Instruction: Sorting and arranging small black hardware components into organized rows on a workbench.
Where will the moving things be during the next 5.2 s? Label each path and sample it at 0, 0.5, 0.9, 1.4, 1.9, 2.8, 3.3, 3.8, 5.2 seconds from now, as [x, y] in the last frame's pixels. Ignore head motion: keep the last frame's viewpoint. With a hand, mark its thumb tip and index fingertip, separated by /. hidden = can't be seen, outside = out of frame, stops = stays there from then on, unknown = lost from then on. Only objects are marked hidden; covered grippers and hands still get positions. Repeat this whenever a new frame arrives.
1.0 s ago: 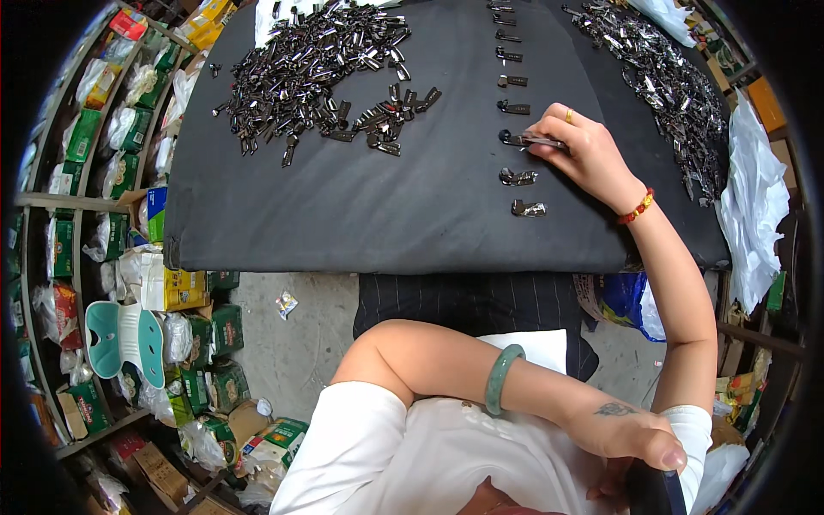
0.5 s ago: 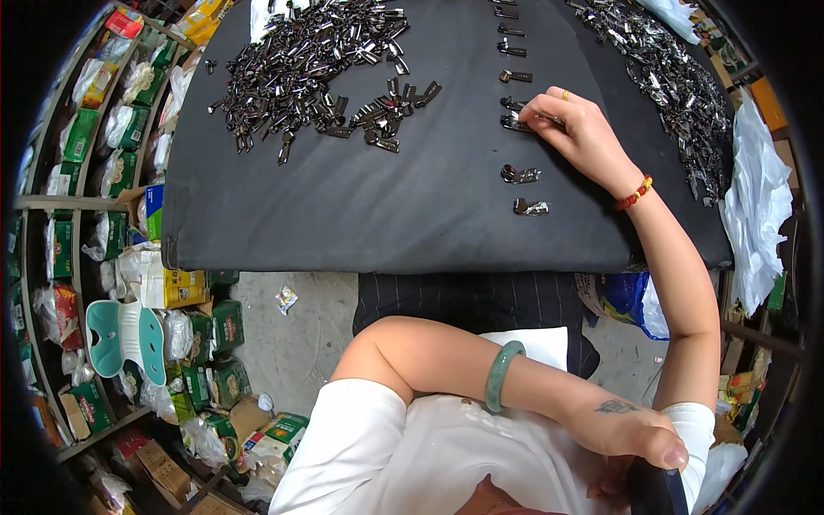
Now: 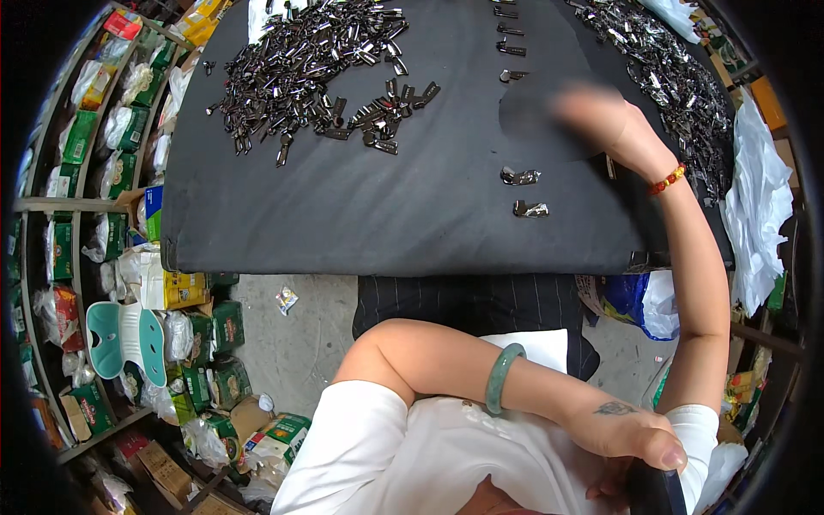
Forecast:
small black metal clip: [513, 122] [510, 120] [508, 119] [508, 119] [501, 117] [507, 136] [510, 141] stops
metal tweezers: [540, 107] [531, 97] [525, 90] [520, 88] [534, 120] [536, 132] [537, 98] [532, 80] hidden
dark smartphone: [655, 491] [657, 488] [657, 490] [656, 491] [653, 493] [654, 491] [657, 486] [658, 485] [670, 466]
left hand: [669, 473]/[643, 512] [670, 471]/[645, 510] [670, 472]/[644, 511] [669, 475]/[644, 513] [669, 475]/[643, 514] [667, 475]/[643, 511] [672, 468]/[647, 507] [671, 465]/[646, 506] [681, 451]/[663, 486]
right hand: [562, 102]/[581, 115] [537, 104]/[562, 107] [524, 99]/[549, 100] [517, 99]/[548, 99] [522, 124]/[536, 117] [533, 133]/[531, 128] [538, 102]/[536, 99] [527, 94]/[526, 91] [566, 50]/[554, 80]

